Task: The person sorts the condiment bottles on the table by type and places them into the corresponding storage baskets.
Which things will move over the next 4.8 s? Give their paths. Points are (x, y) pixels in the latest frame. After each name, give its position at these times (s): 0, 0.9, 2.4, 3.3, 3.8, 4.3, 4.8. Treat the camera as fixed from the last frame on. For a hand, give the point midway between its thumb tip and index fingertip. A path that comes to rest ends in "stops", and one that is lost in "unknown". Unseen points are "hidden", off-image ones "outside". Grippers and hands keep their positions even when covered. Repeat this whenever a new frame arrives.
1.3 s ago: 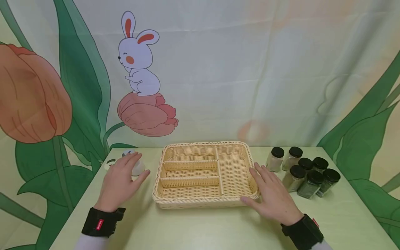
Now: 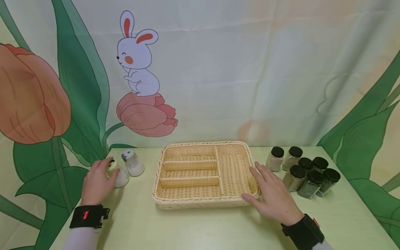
shaker bottle with pale yellow cap: (118, 173) (117, 173) (117, 173) (114, 166) (122, 156) (144, 152) (167, 149)
left hand: (118, 162) (117, 163) (116, 163) (114, 156) (122, 147) (145, 145) (169, 143)

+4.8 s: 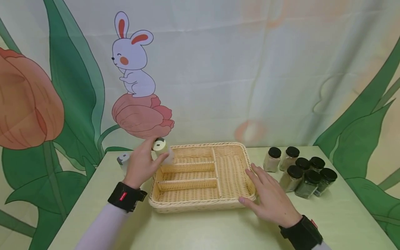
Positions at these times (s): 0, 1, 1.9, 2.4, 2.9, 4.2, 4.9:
shaker bottle with pale yellow cap: (164, 151) (171, 150) (173, 153) stops
left hand: (166, 145) (173, 144) (176, 149) stops

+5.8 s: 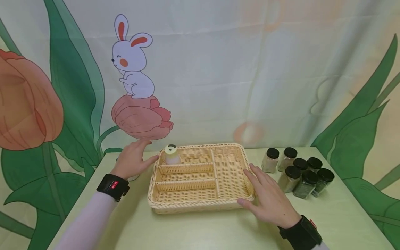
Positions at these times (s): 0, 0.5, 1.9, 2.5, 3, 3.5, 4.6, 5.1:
left hand: (157, 148) (141, 154) (133, 157) (131, 158) stops

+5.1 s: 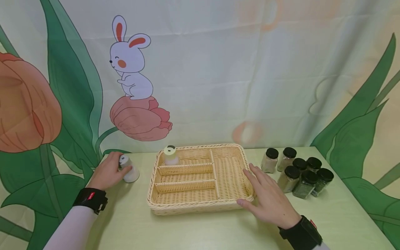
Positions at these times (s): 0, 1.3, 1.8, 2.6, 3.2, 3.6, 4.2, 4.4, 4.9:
shaker bottle with blue-gray cap: (129, 169) (132, 165) (142, 163) (189, 169) (215, 183) (225, 193) (230, 199) stops
left hand: (130, 160) (134, 157) (144, 155) (192, 162) (216, 176) (228, 187) (233, 194) stops
right hand: (239, 181) (239, 182) (238, 182) (236, 184) (228, 188) (225, 191) (224, 196) stops

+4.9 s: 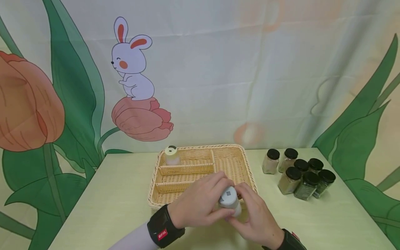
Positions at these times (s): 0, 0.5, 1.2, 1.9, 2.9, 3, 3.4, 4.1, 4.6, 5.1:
shaker bottle with blue-gray cap: (230, 201) (230, 201) (230, 200) (233, 194) (223, 149) (221, 147) (210, 143) (201, 143) (199, 149) (199, 151)
left hand: (234, 196) (234, 197) (215, 190) (188, 192) (185, 195) (185, 195) stops
right hand: (224, 199) (224, 198) (223, 198) (227, 193) (218, 148) (217, 146) (208, 141) (200, 141) (198, 146) (198, 150)

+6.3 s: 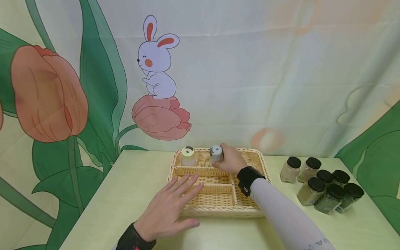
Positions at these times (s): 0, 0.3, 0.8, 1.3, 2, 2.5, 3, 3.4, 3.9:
right hand: (214, 156) (215, 156) (220, 154) (240, 158) (269, 178) (291, 187) (322, 189) (329, 188) (330, 188)

